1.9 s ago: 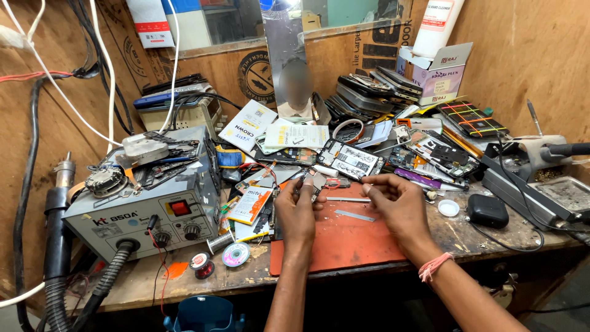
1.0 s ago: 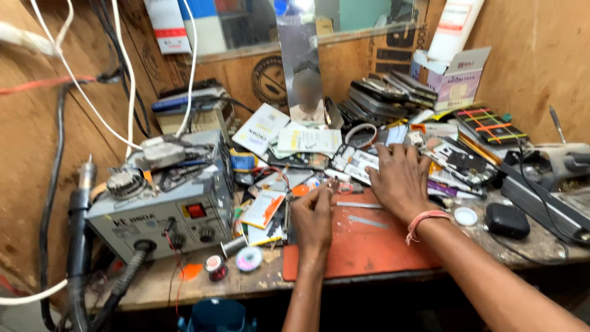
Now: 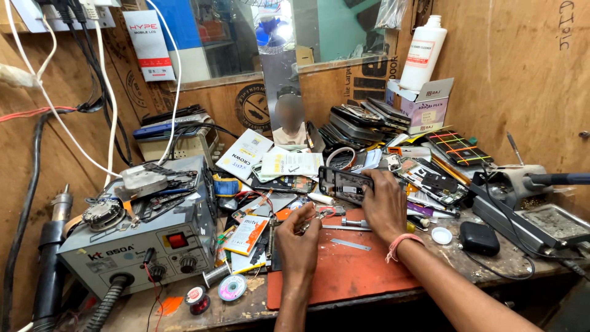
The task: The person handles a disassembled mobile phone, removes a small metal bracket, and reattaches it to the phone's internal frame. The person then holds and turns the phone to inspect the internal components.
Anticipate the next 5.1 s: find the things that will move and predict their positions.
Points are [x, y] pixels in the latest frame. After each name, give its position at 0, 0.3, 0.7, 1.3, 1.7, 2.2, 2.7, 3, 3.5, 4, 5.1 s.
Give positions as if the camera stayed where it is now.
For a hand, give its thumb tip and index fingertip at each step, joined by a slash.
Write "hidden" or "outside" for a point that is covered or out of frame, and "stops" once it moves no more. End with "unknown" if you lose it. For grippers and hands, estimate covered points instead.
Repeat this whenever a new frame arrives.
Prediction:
disassembled phone frame: [348, 185] [360, 178] [358, 198] [344, 218] [344, 220] [349, 228] [348, 230] stops
small metal-shielded circuit board: [305, 219] [306, 218] [302, 213] [307, 213] [311, 213] [318, 209] [317, 209] [297, 214] [306, 216] [315, 216] [321, 215]
left hand: [315, 218]/[308, 203] [315, 220]/[306, 204] [307, 215]/[298, 203] [314, 221]/[296, 199] [319, 222]/[299, 199] [326, 223]/[307, 199] [324, 220]/[306, 199] [309, 218]/[288, 198] [302, 211]/[292, 204] [304, 213]/[297, 213] [309, 213]/[304, 211]
right hand: [366, 186]/[365, 171] [379, 179]/[382, 168] [381, 200]/[379, 191] [368, 216]/[363, 206] [369, 215]/[364, 204] [350, 220]/[347, 212] [352, 217]/[346, 215] [355, 209]/[348, 216] [352, 216]/[346, 215] stops

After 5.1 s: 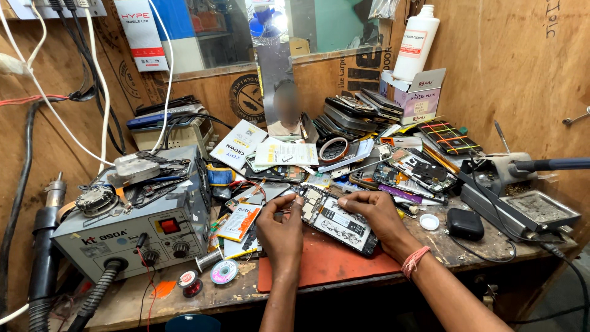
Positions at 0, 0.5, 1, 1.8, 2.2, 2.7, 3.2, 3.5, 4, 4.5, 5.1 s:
disassembled phone frame: [337, 219] [339, 220] [339, 214] [338, 206] [331, 193] stops
small metal-shielded circuit board: [311, 202] [311, 202] [312, 199] [308, 202] [306, 202] [318, 215] stops
left hand: [299, 199]/[294, 199] [307, 201]/[295, 198] [302, 200]/[301, 196] [310, 204]/[311, 199] [310, 208]/[304, 201] [324, 216]/[313, 197] stops
right hand: [342, 202]/[337, 205] [344, 202]/[338, 204] [348, 197]/[346, 187] [345, 205]/[355, 175] [351, 200]/[360, 182] [338, 215]/[339, 191] [336, 216]/[337, 191] [334, 222]/[334, 187] [337, 219]/[339, 186] [337, 219]/[337, 192] [339, 216]/[338, 191]

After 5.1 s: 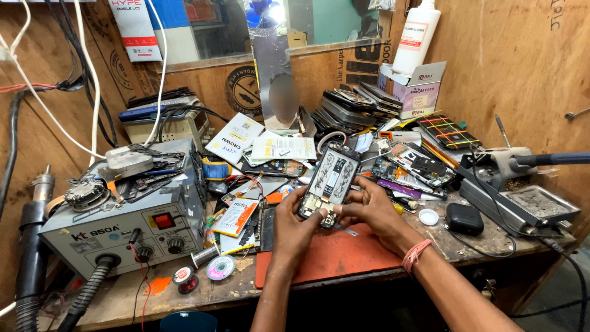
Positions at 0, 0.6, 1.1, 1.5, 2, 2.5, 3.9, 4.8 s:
disassembled phone frame: [330, 185] [329, 185] [329, 186] [333, 184] [329, 179] [336, 193] [333, 196] [332, 206]
small metal-shielded circuit board: [318, 209] [317, 208] [317, 209] [321, 207] [308, 194] [309, 183] [305, 187] [304, 203]
left hand: [323, 213]/[309, 189] [322, 209]/[310, 186] [321, 212]/[309, 191] [329, 220]/[317, 190] [311, 201]/[301, 182] [304, 198]/[298, 178] [301, 190]/[306, 185] [307, 191]/[309, 191]
right hand: [337, 210]/[336, 185] [338, 211]/[334, 189] [336, 216]/[333, 186] [338, 216]/[337, 185] [351, 185]/[354, 175] [354, 188]/[350, 176] [347, 194]/[345, 183] [341, 196]/[341, 186]

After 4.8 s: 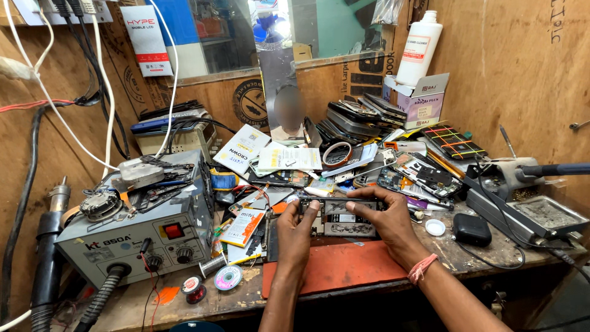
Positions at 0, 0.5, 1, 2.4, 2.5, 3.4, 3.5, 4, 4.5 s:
left hand: [315, 203]/[317, 203] [317, 211]/[315, 202] [308, 213]/[312, 202] [319, 209]/[318, 204] [320, 208]/[318, 204] [316, 205]/[315, 203] stops
right hand: [348, 208]/[348, 198] [351, 210]/[348, 197] [348, 207]/[348, 197] [346, 208]/[346, 201] [346, 209]/[346, 202] [352, 205]/[346, 198] [352, 204]/[345, 197] [367, 201]/[348, 188] [359, 202]/[346, 193]

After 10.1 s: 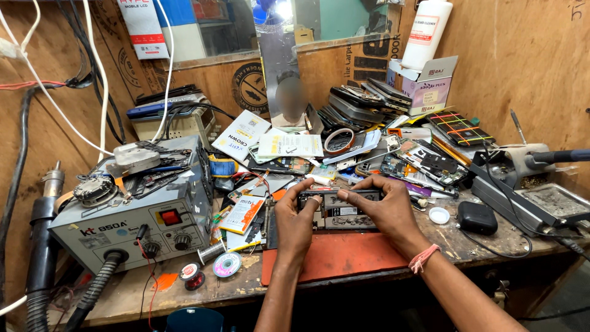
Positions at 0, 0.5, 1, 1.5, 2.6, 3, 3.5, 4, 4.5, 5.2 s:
right hand: [343, 195]/[350, 196] [340, 198]/[350, 197] [342, 195]/[350, 196] [341, 197]/[350, 197] [345, 194]/[349, 196] [344, 196]/[347, 195] [345, 195]/[346, 195] [354, 192]/[344, 185] [354, 187]/[343, 190] [352, 193]/[344, 196]

